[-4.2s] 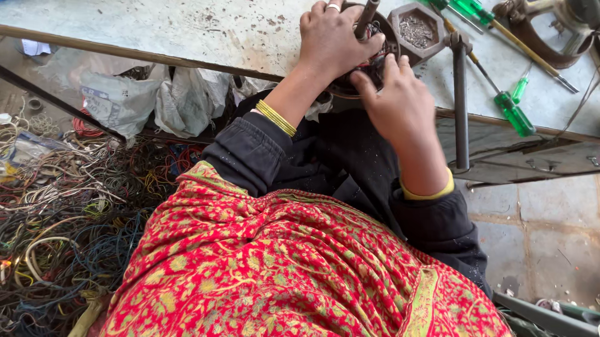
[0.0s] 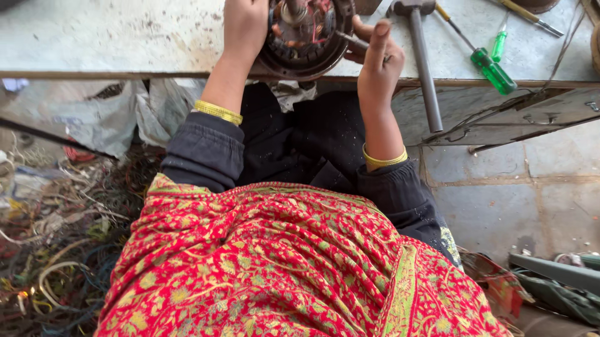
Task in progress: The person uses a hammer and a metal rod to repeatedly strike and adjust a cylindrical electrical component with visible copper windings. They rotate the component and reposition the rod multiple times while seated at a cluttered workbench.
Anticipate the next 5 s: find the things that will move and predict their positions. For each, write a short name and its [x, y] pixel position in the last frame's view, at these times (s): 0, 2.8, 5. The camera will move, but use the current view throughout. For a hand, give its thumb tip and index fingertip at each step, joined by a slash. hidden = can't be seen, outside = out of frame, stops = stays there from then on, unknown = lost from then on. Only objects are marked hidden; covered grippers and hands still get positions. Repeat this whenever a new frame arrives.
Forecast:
short metal rod: [356, 41] [345, 29] [345, 29]
metal hammer: [424, 64] [433, 51] [428, 46]
right hand: [383, 31]/[355, 21] [396, 125]/[400, 102] [364, 77]/[377, 16]

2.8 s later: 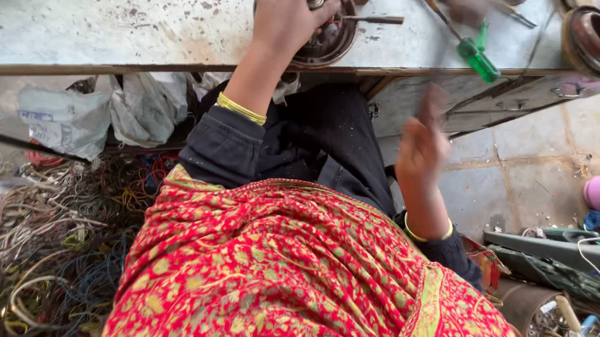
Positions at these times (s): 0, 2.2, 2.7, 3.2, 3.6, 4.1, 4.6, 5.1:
round motor stator in brown housing: [311, 21] hidden hidden hidden [309, 21] [321, 58] [365, 126] [347, 172]
short metal rod: [375, 20] [375, 20] [372, 27] [369, 34] [368, 39] [385, 54] [413, 94] [370, 150]
right hand: [408, 121]/[417, 99] [382, 73]/[398, 13] [321, 139]/[297, 130] [293, 121]/[302, 73] [317, 96]/[326, 57] [345, 92]/[337, 80] [399, 126]/[388, 113] [372, 168]/[365, 147]

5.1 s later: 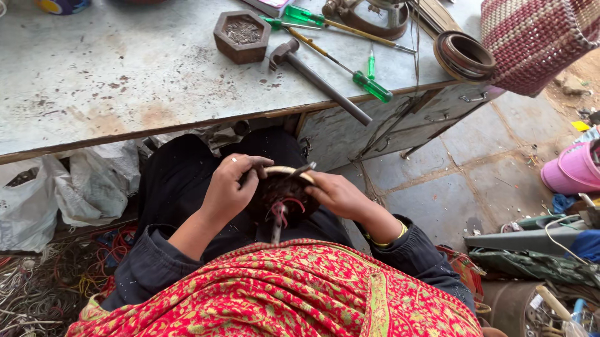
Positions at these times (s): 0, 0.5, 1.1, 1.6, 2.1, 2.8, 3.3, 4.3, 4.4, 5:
round motor stator in brown housing: [283, 197] [286, 194] [287, 207] [292, 218] [293, 219] [297, 210] [294, 201] [293, 204] [294, 204] [301, 190]
short metal rod: [300, 172] [310, 170] [322, 194] [327, 210] [329, 207] [330, 201] [322, 188] [320, 195] [320, 197] [331, 172]
left hand: [258, 173]/[270, 163] [303, 176]/[310, 177] [323, 206]/[328, 195] [329, 231]/[333, 212] [331, 219]/[340, 206] [312, 198]/[312, 163] [303, 191]/[299, 171] [296, 173]/[297, 179] [296, 174]/[298, 178] [289, 184]/[300, 158]
right hand: [308, 189]/[299, 171] [305, 191]/[302, 183] [318, 209]/[301, 185] [308, 198]/[295, 184] [296, 185]/[278, 180] [304, 174]/[292, 171] [336, 162]/[307, 169] [315, 201]/[329, 217] [315, 199]/[329, 216] [350, 144]/[348, 173]

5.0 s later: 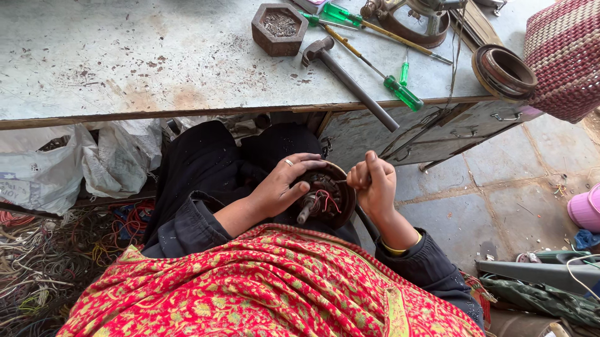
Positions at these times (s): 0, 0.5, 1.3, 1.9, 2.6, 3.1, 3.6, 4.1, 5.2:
left hand: [310, 188]/[322, 163] [326, 227]/[337, 186] [327, 216]/[332, 169] [328, 214]/[334, 170] [328, 213]/[333, 169] [328, 212]/[333, 169] [328, 213]/[334, 169] [318, 218]/[332, 171] [290, 76]/[275, 34]

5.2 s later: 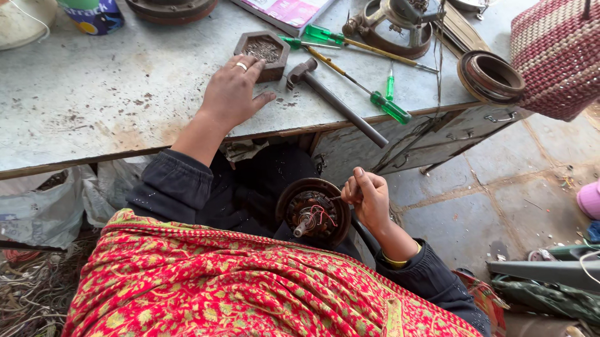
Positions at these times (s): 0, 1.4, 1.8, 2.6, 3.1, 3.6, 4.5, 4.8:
hexagonal container of small metal bits: [262, 55] [243, 81] stops
left hand: [276, 98]/[258, 60] [298, 252]/[319, 207] [324, 240]/[322, 193] [319, 224]/[325, 198] [321, 224]/[325, 199] [320, 222]/[325, 196] [327, 218]/[325, 223] [313, 191]/[315, 207]
right hand: [361, 169]/[358, 195] [361, 176]/[358, 202] [358, 179]/[353, 204] [356, 176]/[349, 192] [351, 178]/[347, 168] [349, 178]/[345, 171] [354, 174]/[351, 169] [358, 169]/[352, 161]

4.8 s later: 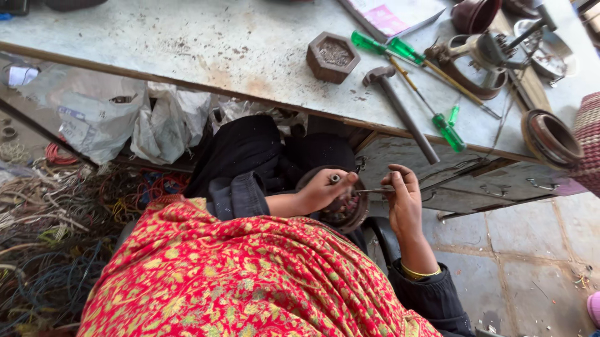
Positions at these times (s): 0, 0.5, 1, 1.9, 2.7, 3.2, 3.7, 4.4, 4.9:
round motor stator in brown housing: [336, 198] [330, 127] [346, 26] [315, 41] [334, 66] stops
short metal rod: [377, 190] [381, 94] [404, 5] hidden [389, 60] stops
left hand: [353, 178]/[347, 195] [349, 73]/[341, 101] outside [345, 35]/[335, 23] [370, 48]/[343, 29] [365, 49]/[340, 34] [362, 52]/[342, 37] [364, 54]/[344, 39] [366, 58]/[339, 24]
right hand: [398, 174]/[394, 166] [381, 179]/[384, 163] [372, 184]/[370, 177] [390, 144]/[406, 135] [391, 168]/[406, 142] stops

